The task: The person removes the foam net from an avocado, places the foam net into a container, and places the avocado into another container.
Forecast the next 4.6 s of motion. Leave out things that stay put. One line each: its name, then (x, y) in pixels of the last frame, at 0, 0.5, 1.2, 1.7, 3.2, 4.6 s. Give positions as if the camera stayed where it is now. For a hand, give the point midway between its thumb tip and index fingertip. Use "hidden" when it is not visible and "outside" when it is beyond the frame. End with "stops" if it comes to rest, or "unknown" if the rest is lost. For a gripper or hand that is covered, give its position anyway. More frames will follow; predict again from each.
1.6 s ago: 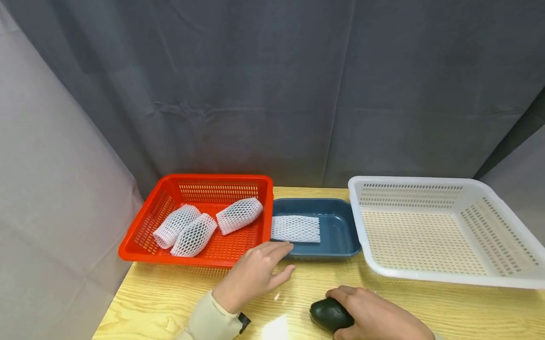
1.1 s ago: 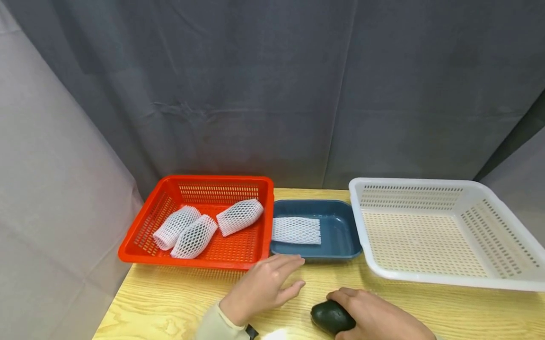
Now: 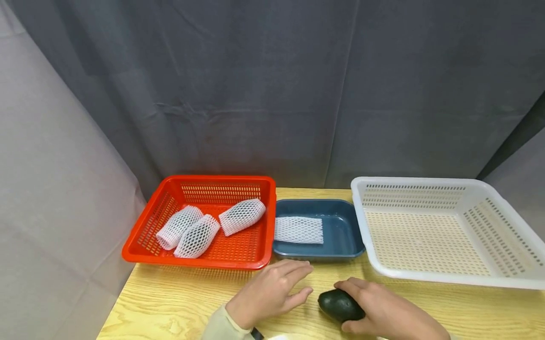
dark green avocado: (341, 305) (342, 301) (353, 290) (369, 276) (403, 244) (401, 250)
left hand: (319, 276) (317, 272) (325, 267) (341, 251) (383, 229) (388, 227)
right hand: (343, 305) (344, 299) (354, 287) (368, 273) (403, 243) (403, 250)

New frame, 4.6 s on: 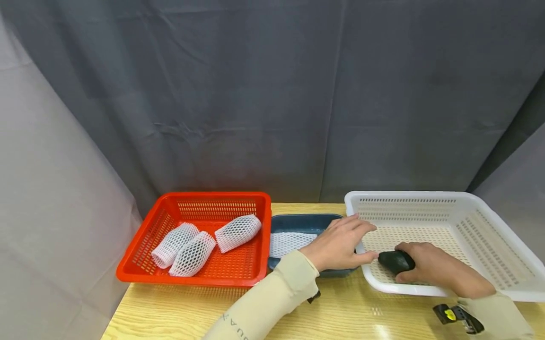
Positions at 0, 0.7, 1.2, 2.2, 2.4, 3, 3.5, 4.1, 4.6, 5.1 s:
dark green avocado: (396, 263) (397, 263) (399, 261) (407, 271) stops
left hand: (382, 239) (383, 240) (377, 237) (350, 224) (340, 220) (317, 218) (304, 219) (286, 219) (269, 221) (260, 218)
right hand: (398, 262) (399, 263) (403, 256) (395, 254) (386, 254) (360, 249) (350, 248) (337, 246) (318, 240) (299, 236)

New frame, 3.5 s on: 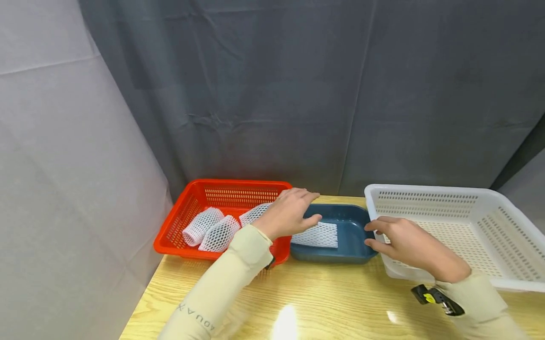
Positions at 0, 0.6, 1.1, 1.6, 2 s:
left hand: (326, 206) (309, 206) (291, 208) (283, 205) (279, 204)
right hand: (370, 236) (357, 234) (338, 227) (320, 222) (313, 216)

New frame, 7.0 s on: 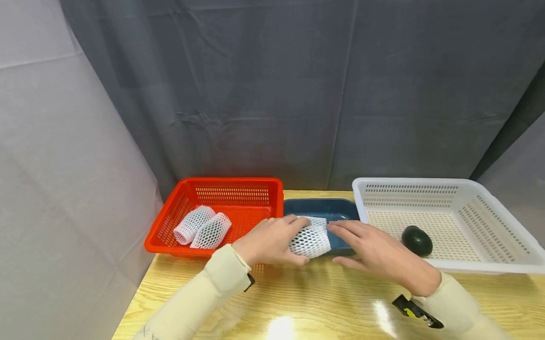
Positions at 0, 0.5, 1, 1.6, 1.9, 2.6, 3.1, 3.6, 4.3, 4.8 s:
dark green avocado: (307, 242) (308, 256) (312, 270) (316, 287) (317, 290) (313, 291) (312, 291) (314, 289) (316, 289) (325, 289)
white foam net sleeve: (308, 242) (309, 256) (314, 270) (318, 287) (319, 290) (314, 292) stops
left hand: (316, 239) (317, 252) (321, 267) (326, 283) (327, 287) (323, 288) (320, 289) stops
right hand: (336, 241) (335, 255) (337, 266) (340, 274) (338, 279) (334, 286) (329, 283) (323, 283) (322, 283) (328, 283)

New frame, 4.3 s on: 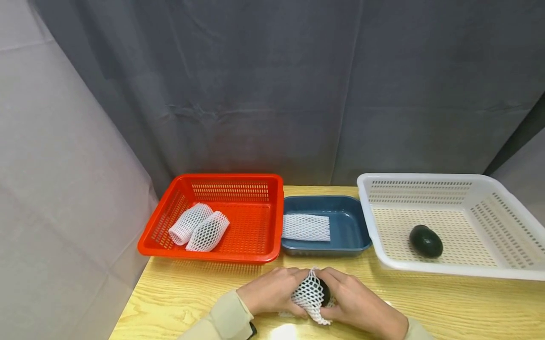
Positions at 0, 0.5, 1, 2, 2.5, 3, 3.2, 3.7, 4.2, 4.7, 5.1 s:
dark green avocado: (317, 294) (327, 294) (338, 294) (352, 305) stops
white foam net sleeve: (309, 297) (312, 294) (313, 293) (303, 283) (307, 280) (315, 278) (319, 272) (323, 254) (321, 236) (320, 223) (321, 217)
left hand: (317, 292) (318, 292) (317, 288) (306, 276) (310, 275) (317, 273) (319, 266) (322, 248) (320, 231) (321, 222) (322, 216)
right hand: (323, 287) (330, 288) (339, 291) (358, 301) stops

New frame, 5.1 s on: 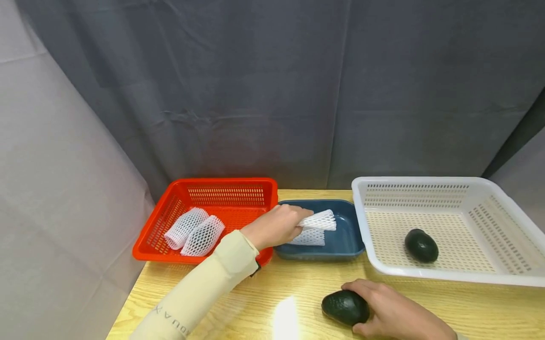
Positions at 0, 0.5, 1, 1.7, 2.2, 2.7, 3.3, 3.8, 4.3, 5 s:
white foam net sleeve: (315, 221) (319, 216) (321, 211) (324, 214) (320, 218) (318, 225) stops
left hand: (316, 220) (319, 215) (319, 211) (320, 213) (316, 219) (310, 233) (317, 228) (317, 227) (318, 225) (321, 218)

